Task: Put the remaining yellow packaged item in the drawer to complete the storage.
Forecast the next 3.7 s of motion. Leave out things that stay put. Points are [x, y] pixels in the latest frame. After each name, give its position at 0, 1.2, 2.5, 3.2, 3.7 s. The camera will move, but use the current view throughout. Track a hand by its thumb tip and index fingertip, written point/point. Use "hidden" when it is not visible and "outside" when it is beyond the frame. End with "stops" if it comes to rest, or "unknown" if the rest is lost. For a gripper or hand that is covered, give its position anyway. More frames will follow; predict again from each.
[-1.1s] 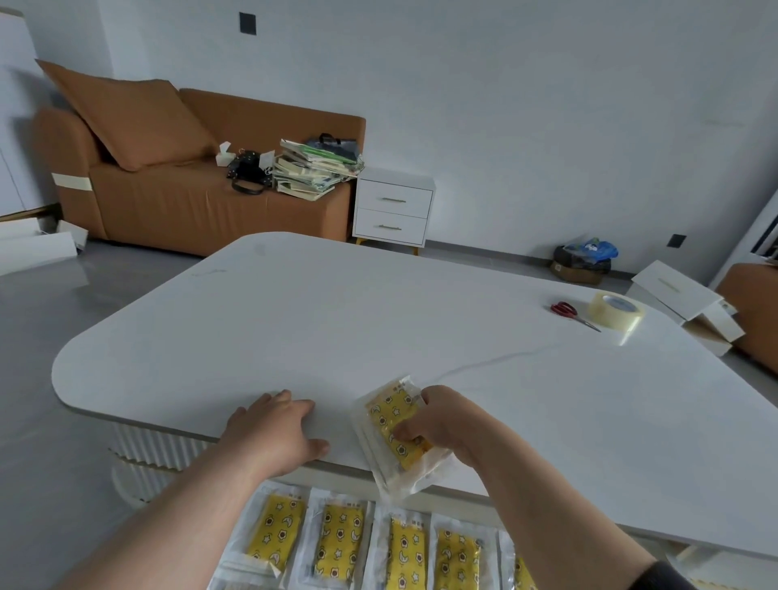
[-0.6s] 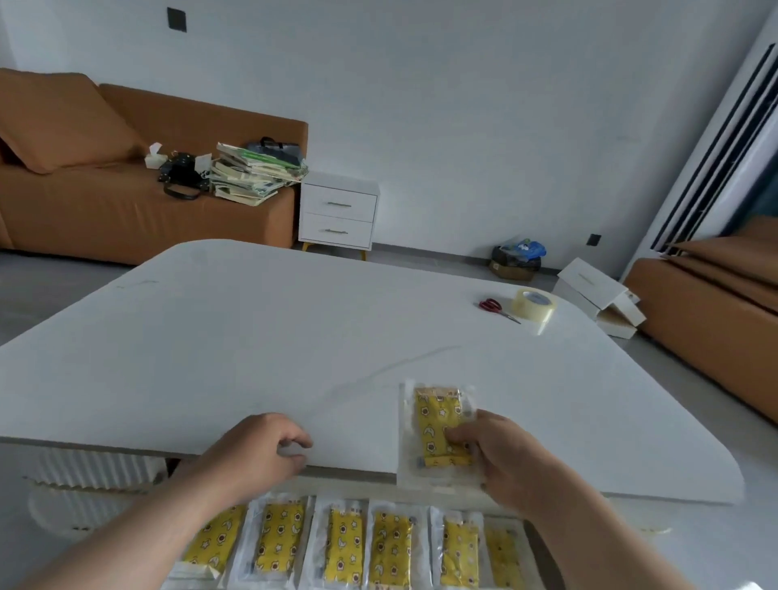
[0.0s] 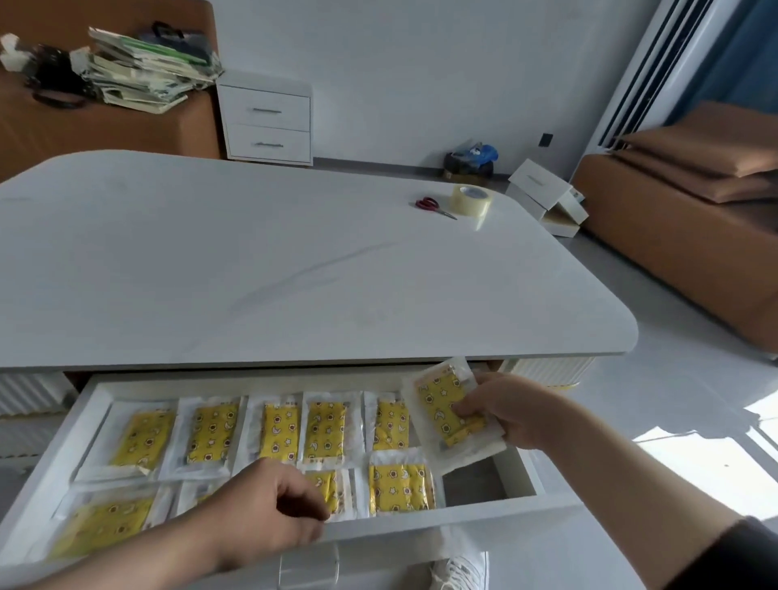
yellow patterned item in clear packet: [451, 411] [395, 418] [387, 423] stops
left hand: [326, 536]/[333, 527] [331, 519]/[340, 518] stops
right hand: [458, 415]/[447, 400] [397, 431]/[396, 429] [388, 432]/[382, 399] [386, 434]/[386, 402] [387, 420]/[387, 404]

